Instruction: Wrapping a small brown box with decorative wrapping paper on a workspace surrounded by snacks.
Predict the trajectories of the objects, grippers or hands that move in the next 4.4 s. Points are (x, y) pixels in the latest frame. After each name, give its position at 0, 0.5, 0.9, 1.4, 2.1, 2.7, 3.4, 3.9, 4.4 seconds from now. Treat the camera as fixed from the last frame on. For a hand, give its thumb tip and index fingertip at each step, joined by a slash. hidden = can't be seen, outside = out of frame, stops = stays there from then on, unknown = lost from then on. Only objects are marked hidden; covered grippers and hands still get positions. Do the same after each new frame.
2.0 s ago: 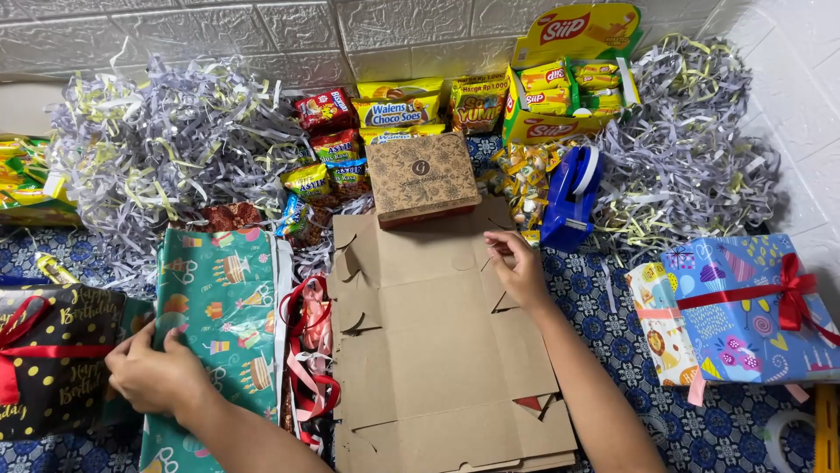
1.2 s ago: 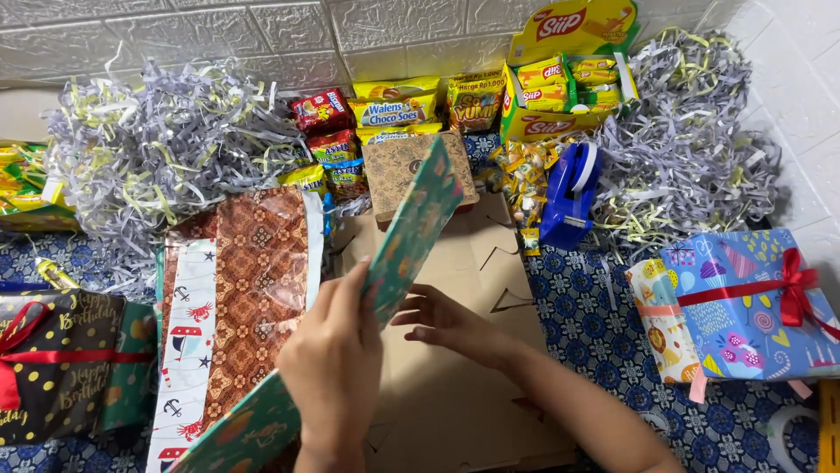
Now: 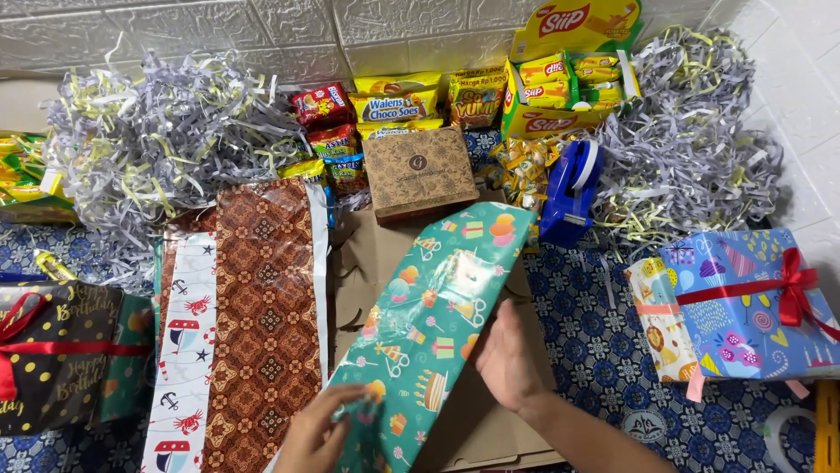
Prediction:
teal birthday-print wrapping paper: (423, 335) (440, 337) (484, 306) (426, 251) (462, 250) (430, 237) (400, 234) (392, 233) (370, 244)
small brown patterned box: (420, 172) (420, 172) (420, 172) (420, 172) (420, 172) hidden hidden hidden (510, 148)
brown batik-print wrapping paper: (265, 328) (251, 320) (215, 322) stops
left hand: (341, 422)/(368, 392) (292, 374)/(280, 336) (247, 372)/(243, 339) (446, 324)/(430, 245) (485, 308)/(430, 246) (360, 284)/(349, 248) (311, 269)/(300, 242) (304, 272)/(297, 244) (296, 271)/(283, 243)
right hand: (509, 300)/(465, 284) (503, 308)/(515, 276) (539, 276)/(548, 245) (466, 253)/(451, 219) (459, 263)/(464, 258) (495, 228)/(505, 221) (509, 189)/(499, 185) (483, 170)/(497, 158) (560, 160)/(574, 152)

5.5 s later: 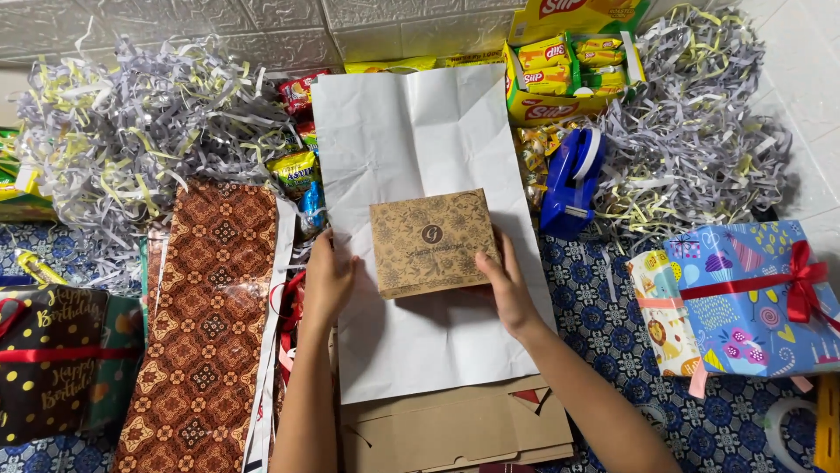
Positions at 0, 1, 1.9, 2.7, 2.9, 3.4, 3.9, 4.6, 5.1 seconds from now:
teal birthday-print wrapping paper: (427, 230) (427, 231) (427, 231) (427, 231) (427, 231) (430, 232) (421, 215) (429, 224) (424, 208)
left hand: (357, 260)/(332, 228) (456, 291)/(460, 248) (440, 276)/(455, 259) (441, 290)/(457, 260) (426, 285)/(458, 262) (442, 299)/(456, 263) (414, 268)/(425, 256) (410, 286)/(430, 247) (328, 218)/(395, 255)
right hand: (475, 254)/(492, 226) (470, 266)/(461, 252) (458, 284)/(448, 281) (454, 308)/(454, 294) (450, 406)/(439, 362) (455, 354)/(454, 356) (446, 260)/(452, 280) (443, 347)/(452, 342) (439, 244)/(447, 255)

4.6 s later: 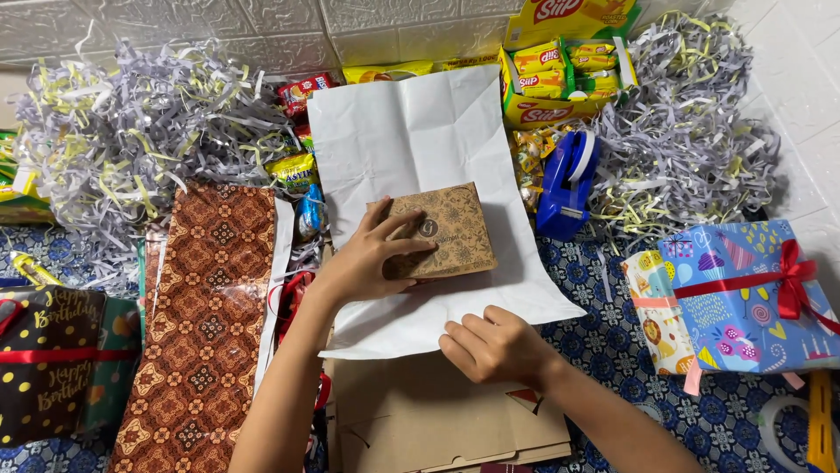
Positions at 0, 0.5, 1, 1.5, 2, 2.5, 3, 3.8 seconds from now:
left hand: (410, 285)/(430, 246) (329, 217)/(395, 254) (362, 276)/(358, 269) (351, 270)/(342, 266) (349, 267)/(344, 274) (349, 270)/(340, 281) (336, 266)/(343, 277) (426, 233)/(419, 226)
right hand: (443, 344)/(452, 339) (439, 242)/(446, 253) (476, 266)/(478, 240) (561, 267)/(551, 277) (548, 241)/(554, 249) (416, 312)/(413, 257) (419, 302)/(410, 257) (433, 289)/(432, 260)

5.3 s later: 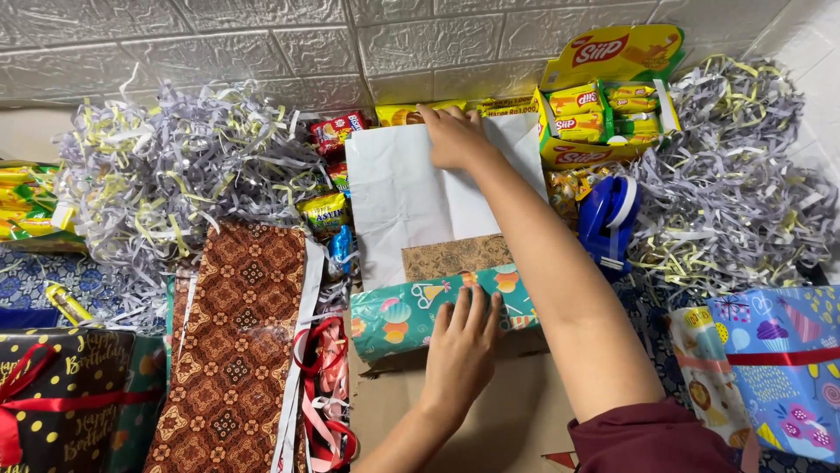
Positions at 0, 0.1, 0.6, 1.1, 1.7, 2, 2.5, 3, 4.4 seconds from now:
teal birthday-print wrapping paper: (446, 236) (446, 240) (457, 240) (472, 288) (480, 299) (482, 298) (475, 289) stops
left hand: (495, 326)/(496, 295) (499, 330)/(494, 297) (498, 330)/(495, 297) (471, 348)/(467, 356) (465, 383)/(472, 365) (430, 357)/(445, 343) (477, 354)/(465, 312) (474, 350)/(467, 311) (373, 328)/(346, 314)
right hand: (444, 146)/(420, 107) (448, 143)/(422, 112) (449, 158)/(437, 132) (476, 313)/(478, 330) (484, 357)/(462, 336) (477, 354)/(463, 337) (559, 308)/(548, 290) (584, 289)/(575, 282) (583, 292)/(581, 285)

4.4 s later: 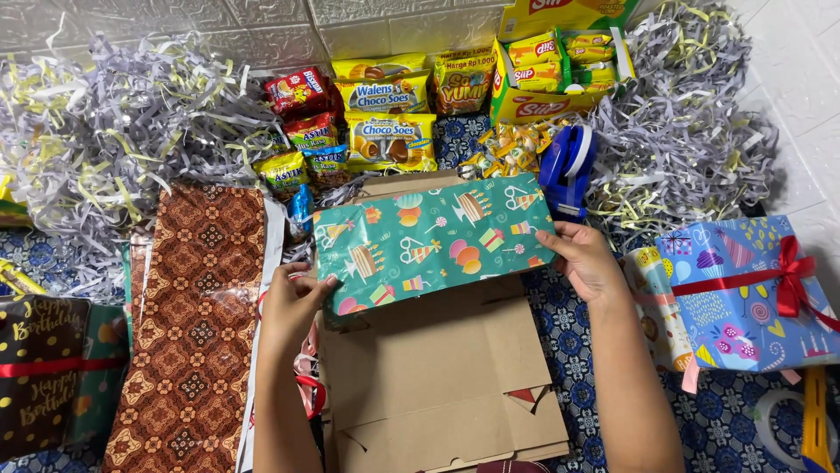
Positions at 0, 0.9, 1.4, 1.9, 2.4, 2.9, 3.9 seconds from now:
left hand: (333, 279)/(307, 269) (322, 272)/(298, 259) (432, 297)/(435, 264) (416, 290)/(418, 275) (462, 304)/(450, 295) (451, 314)/(443, 304) (350, 272)/(319, 268)
right hand: (537, 232)/(535, 227) (540, 241)/(542, 230) (535, 240)/(541, 229) (446, 273)/(430, 263) (445, 263)/(442, 266) (439, 277)/(435, 273) (453, 288)/(428, 272)

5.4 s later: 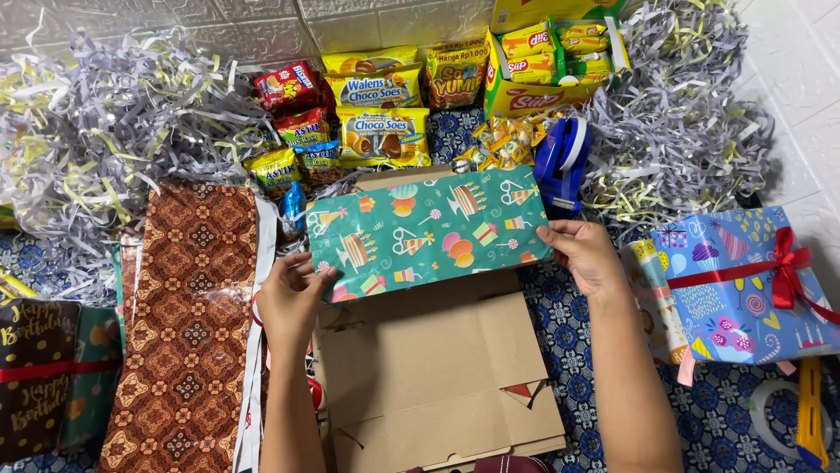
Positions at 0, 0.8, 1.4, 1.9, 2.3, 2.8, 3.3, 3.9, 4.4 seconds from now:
left hand: (335, 270)/(309, 256) (432, 279)/(446, 266) (435, 276)/(446, 268) (432, 285)/(438, 288) (452, 289)/(445, 260) (458, 296)/(439, 279) (449, 302)/(441, 300) (324, 250)/(291, 253) (331, 263)/(328, 273)
right hand: (536, 228)/(539, 228) (539, 228)/(541, 227) (464, 285)/(460, 259) (453, 268)/(450, 269) (455, 230)/(453, 229) (451, 256)/(442, 256) (450, 273)/(436, 267) stops

